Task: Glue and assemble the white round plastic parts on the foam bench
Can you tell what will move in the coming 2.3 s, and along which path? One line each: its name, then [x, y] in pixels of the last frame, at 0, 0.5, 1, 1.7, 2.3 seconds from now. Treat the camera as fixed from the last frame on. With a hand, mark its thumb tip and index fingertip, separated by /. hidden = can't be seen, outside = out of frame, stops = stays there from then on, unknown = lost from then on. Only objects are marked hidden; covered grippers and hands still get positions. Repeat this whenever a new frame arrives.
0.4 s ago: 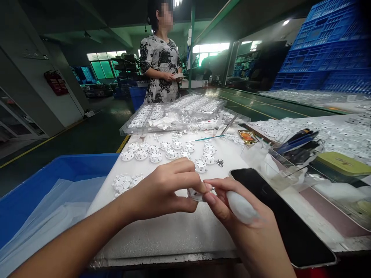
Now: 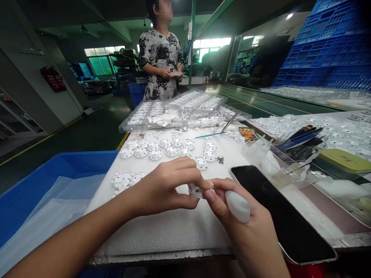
white round plastic part: [199, 192] [204, 188] [194, 173] [196, 178] [190, 169]
translucent glue squeeze bottle: [238, 205] [259, 189] [255, 191] [249, 195] [240, 190]
left hand: [196, 194]/[207, 196] [200, 194]/[203, 182] [196, 170]/[186, 164] [199, 175]/[190, 169] [194, 167]/[184, 162]
right hand: [208, 191]/[210, 186] [243, 184]/[241, 176] unknown

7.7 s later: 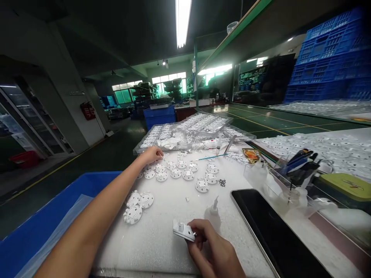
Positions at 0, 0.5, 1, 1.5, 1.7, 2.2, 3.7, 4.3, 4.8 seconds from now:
white round plastic part: [184, 231] [184, 230] [185, 228] [191, 225] [194, 225] [198, 227] [191, 199] stops
translucent glue squeeze bottle: [213, 215] [213, 215] [213, 215] [213, 215] [213, 215] [213, 215] hidden [228, 214] [230, 216]
small white plastic insert: hidden hidden hidden [185, 163] [186, 185] [191, 218] hidden hidden hidden
left hand: [164, 157]/[163, 156] [166, 156]/[165, 155] [181, 155]/[180, 154] [186, 161]/[186, 161] [187, 187]/[188, 182] [191, 223]/[197, 217] [192, 196]/[184, 192] [192, 196]/[185, 193] [193, 198]/[186, 194]
right hand: [194, 239]/[188, 231] [194, 238]/[188, 230] [194, 236]/[188, 229] [198, 232]/[195, 224] [200, 232]/[198, 222] [204, 232]/[201, 221] unknown

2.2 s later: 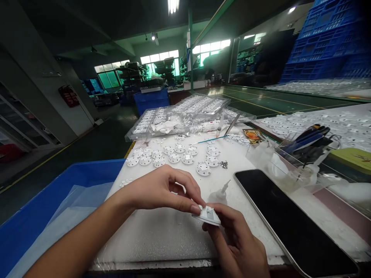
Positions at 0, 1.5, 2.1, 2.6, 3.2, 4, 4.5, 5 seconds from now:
white round plastic part: [208, 215] [196, 186] [196, 185] [196, 187] [190, 178] [206, 209] [215, 228] [215, 223]
translucent glue squeeze bottle: [219, 198] hidden [246, 201] [249, 203] [252, 193] [220, 198] stops
left hand: [201, 214]/[207, 207] [198, 182]/[188, 178] [198, 183]/[189, 179] [198, 184]/[190, 180] [192, 176]/[183, 173] [210, 204]/[197, 199] [223, 220]/[208, 212] [221, 220]/[208, 210]

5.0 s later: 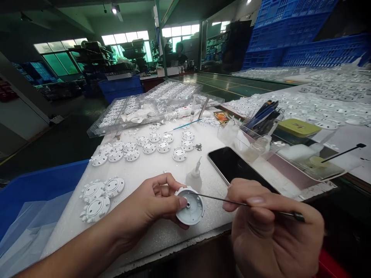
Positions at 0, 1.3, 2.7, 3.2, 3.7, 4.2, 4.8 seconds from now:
thin metal rod with dark end: [249, 205] [331, 129] hidden hidden hidden hidden hidden
small plastic insert: hidden hidden hidden hidden [210, 99] [184, 201] [178, 196]
left hand: [194, 201]/[182, 194] [192, 199]/[180, 192] [204, 122]/[201, 123] [212, 129]/[209, 124] [207, 118]/[209, 117] [183, 212]/[190, 198] [179, 197]/[187, 195]
right hand: [253, 199]/[256, 203] [317, 129]/[321, 125] unknown

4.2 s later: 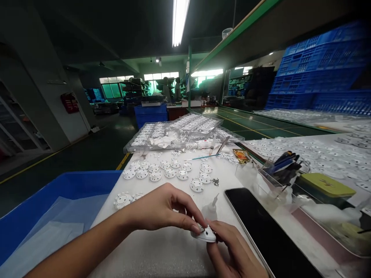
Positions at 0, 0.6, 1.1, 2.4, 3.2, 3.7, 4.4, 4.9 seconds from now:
white round plastic part: [205, 234] [201, 232] [202, 235] [186, 194] [189, 202] [189, 202] [185, 195] [184, 196]
translucent glue squeeze bottle: [210, 211] [210, 211] [210, 211] [223, 199] [226, 212] [225, 212] [222, 204] [199, 206]
left hand: [201, 237]/[207, 228] [197, 225]/[203, 226] [203, 231]/[208, 227] [189, 191]/[187, 189] [191, 198]/[189, 195] [191, 199]/[189, 196] [188, 193]/[185, 193] [188, 192]/[186, 191]
right hand: [210, 237]/[205, 226] [212, 239]/[206, 229] [211, 242]/[206, 234] [217, 203]/[219, 187] [224, 201]/[237, 203] [223, 202]/[236, 205] [220, 204]/[229, 199] [223, 213]/[235, 202]

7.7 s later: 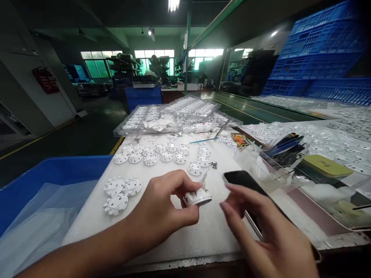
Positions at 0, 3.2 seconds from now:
white round plastic part: [198, 198] [133, 158]
left hand: [195, 207]/[195, 197] [128, 171]/[136, 152]

